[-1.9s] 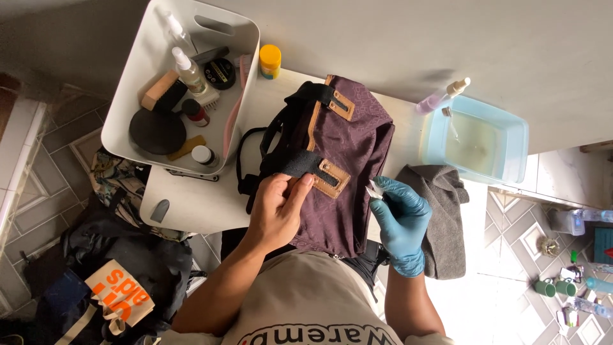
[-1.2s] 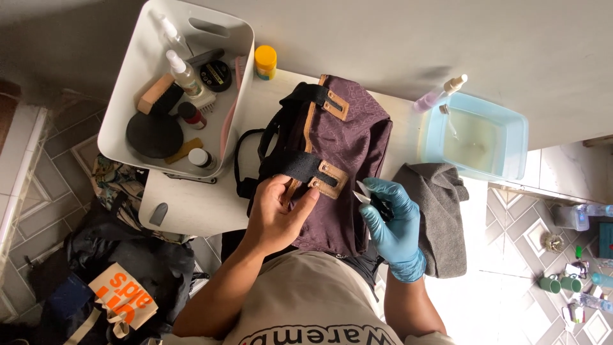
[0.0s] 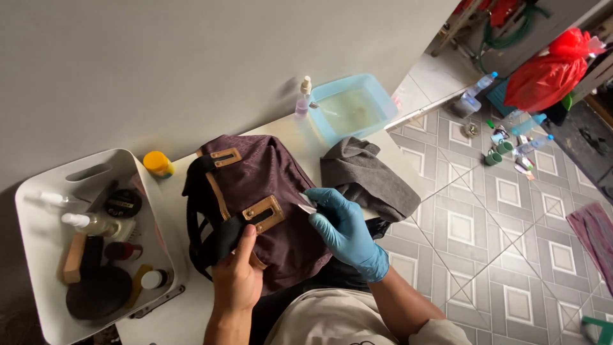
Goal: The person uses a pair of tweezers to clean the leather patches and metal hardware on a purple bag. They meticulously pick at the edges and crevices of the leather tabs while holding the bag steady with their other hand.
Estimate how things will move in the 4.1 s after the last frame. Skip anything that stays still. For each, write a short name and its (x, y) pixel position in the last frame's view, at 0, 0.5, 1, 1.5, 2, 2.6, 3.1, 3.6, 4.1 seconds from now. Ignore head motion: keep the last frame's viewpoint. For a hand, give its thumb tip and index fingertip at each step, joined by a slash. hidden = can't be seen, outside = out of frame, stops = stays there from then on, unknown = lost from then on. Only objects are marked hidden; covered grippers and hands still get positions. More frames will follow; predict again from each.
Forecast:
purple bag with black straps: (257, 206) (253, 208) (266, 177) (267, 174) (266, 174) (271, 179) (283, 199) (272, 203) (268, 206)
black-handled metal tweezers (snips): (318, 209) (331, 211) (342, 195) (338, 196) (336, 197) (343, 196) (328, 203) (316, 214) (310, 218)
left hand: (251, 227)/(250, 213) (288, 229)/(274, 191) (303, 214)/(306, 210) (304, 213)/(301, 199) (311, 215)/(299, 213) (301, 208)/(281, 185) (290, 202)/(278, 185) (275, 209)/(267, 197) (266, 202)/(271, 223)
right hand: (312, 215)/(308, 195) (322, 225)/(322, 193) (333, 202)/(332, 182) (325, 200)/(327, 183) (324, 202)/(325, 188) (334, 200)/(332, 188) (323, 209)/(316, 200) (308, 222)/(301, 212) (301, 223)/(294, 218)

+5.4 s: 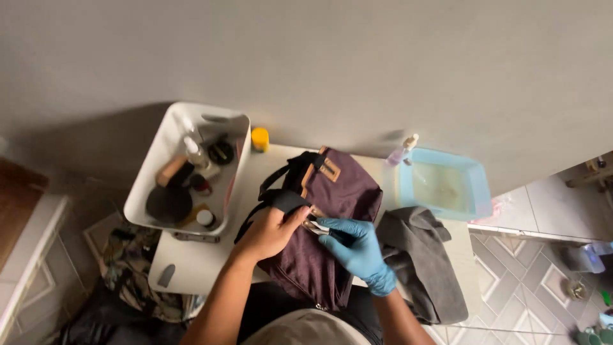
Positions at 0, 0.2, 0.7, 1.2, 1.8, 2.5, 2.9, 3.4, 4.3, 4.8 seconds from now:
black-handled metal tweezers (snips): (329, 232) (338, 221) (333, 206) (334, 207) (297, 179) stops
left hand: (311, 206)/(305, 207) (307, 213)/(300, 215) (291, 218)/(290, 216) (290, 228)/(284, 218) (291, 236)/(288, 219) (291, 240)/(295, 228) (290, 236)/(283, 241) (291, 233)/(283, 240) (298, 236)/(292, 238) (296, 233)/(295, 228)
right hand: (317, 235)/(317, 222) (340, 214)/(335, 204) (337, 203)/(331, 193) (343, 205)/(336, 194) (300, 192)/(298, 180) (299, 183)/(296, 171) (300, 183)/(296, 172) (296, 183)/(293, 173) (296, 183)/(295, 167) (296, 180)/(295, 165)

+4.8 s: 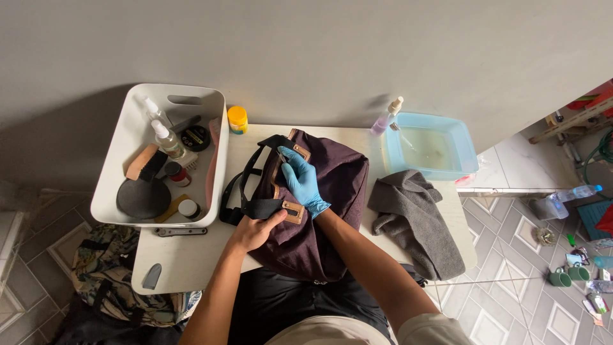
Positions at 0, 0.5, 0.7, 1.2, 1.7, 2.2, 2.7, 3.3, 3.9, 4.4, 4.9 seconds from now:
black-handled metal tweezers (snips): (284, 160) (283, 161) (283, 163) (284, 159) (282, 163) (289, 163) (292, 164) (290, 163) (297, 162) (295, 165) (305, 159)
left hand: (289, 218)/(287, 213) (291, 221)/(286, 226) (290, 218)/(287, 225) (288, 220)/(286, 222) (289, 211)/(287, 210) (286, 224)/(285, 209) (283, 222)/(286, 223) (283, 221)/(284, 218) (286, 213)/(289, 217) (280, 222)/(285, 213) (282, 224)/(283, 225)
right hand: (283, 162)/(279, 147) (282, 164)/(278, 150) (283, 163)/(278, 150) (285, 162)/(280, 152) (281, 162)/(278, 154) (291, 167)/(280, 170) (294, 170)/(282, 167) (289, 167)/(280, 168) (299, 164)/(290, 173) (298, 160)/(294, 150) (298, 169)/(304, 149)

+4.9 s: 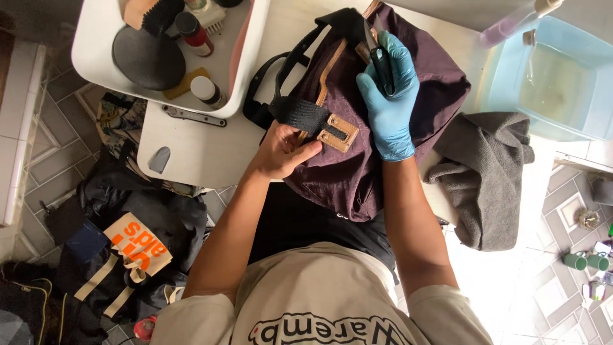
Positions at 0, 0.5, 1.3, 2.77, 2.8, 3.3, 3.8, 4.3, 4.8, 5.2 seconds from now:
black-handled metal tweezers (snips): (378, 59) (404, 66) (369, 140) stops
left hand: (321, 146)/(322, 147) (323, 146)/(307, 154) (322, 147)/(314, 154) (322, 145)/(309, 161) (320, 145)/(308, 161) (321, 146)/(308, 161) (327, 144)/(311, 161) (328, 144)/(317, 159) (324, 143)/(318, 157) (319, 148)/(324, 149)
right hand: (362, 73)/(384, 42) (396, 63)/(385, 61) (348, 141)/(359, 134) (340, 143)/(349, 139) (340, 142)/(349, 139) (341, 142)/(350, 140) (343, 141)/(352, 138) stops

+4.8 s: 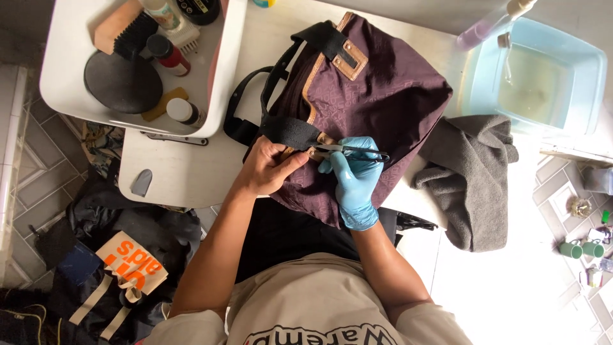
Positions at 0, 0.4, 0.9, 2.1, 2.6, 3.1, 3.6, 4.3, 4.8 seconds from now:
purple bag with black straps: (351, 117) (353, 117) (354, 117) (349, 119) (350, 120) (351, 121) (348, 119) (351, 120) (346, 135)
black-handled metal tweezers (snips): (350, 150) (350, 151) (350, 153) (349, 155) (349, 153) (357, 148) (388, 139) (367, 139) (381, 157)
left hand: (307, 156)/(302, 170) (303, 159)/(308, 160) (302, 159)/(308, 156) (305, 157)/(293, 174) (309, 155)/(291, 174) (313, 158)/(310, 159) (294, 152)/(299, 141) (298, 151)/(299, 135) (299, 185)/(296, 185)
right hand: (330, 151)/(339, 146) (328, 151)/(338, 147) (326, 153)/(336, 148) (325, 154)/(334, 151) (325, 153)/(333, 151) (342, 149)/(351, 144) (376, 134)/(382, 133) (351, 143)/(360, 140) (370, 147)/(380, 148)

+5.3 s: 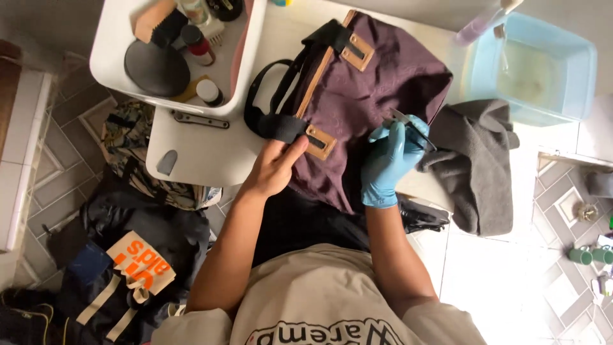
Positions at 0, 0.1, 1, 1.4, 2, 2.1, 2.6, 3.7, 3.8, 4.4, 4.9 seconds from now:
purple bag with black straps: (354, 109) (355, 109) (355, 108) (360, 105) (365, 105) (365, 104) (359, 111) (349, 130) (351, 128) (351, 130) (353, 124)
black-handled metal tweezers (snips): (412, 129) (410, 126) (410, 131) (413, 114) (410, 105) (410, 103) (401, 100) (391, 114) (393, 111) (389, 112) (392, 106)
left hand: (304, 142)/(307, 131) (305, 144)/(311, 136) (301, 144)/(295, 165) (311, 155)/(315, 160) (321, 151)/(329, 150) (319, 152)/(327, 148) (336, 129)/(327, 119) (291, 166)/(290, 169) (285, 168)/(284, 165) (318, 156)/(319, 133) (312, 147)/(298, 123)
right hand: (398, 123)/(405, 124) (397, 120)/(403, 119) (401, 120)/(406, 107) (398, 120)/(418, 97) (409, 121)/(420, 96) (408, 121)/(419, 96) (389, 116)/(406, 91) (385, 117)/(398, 93) stops

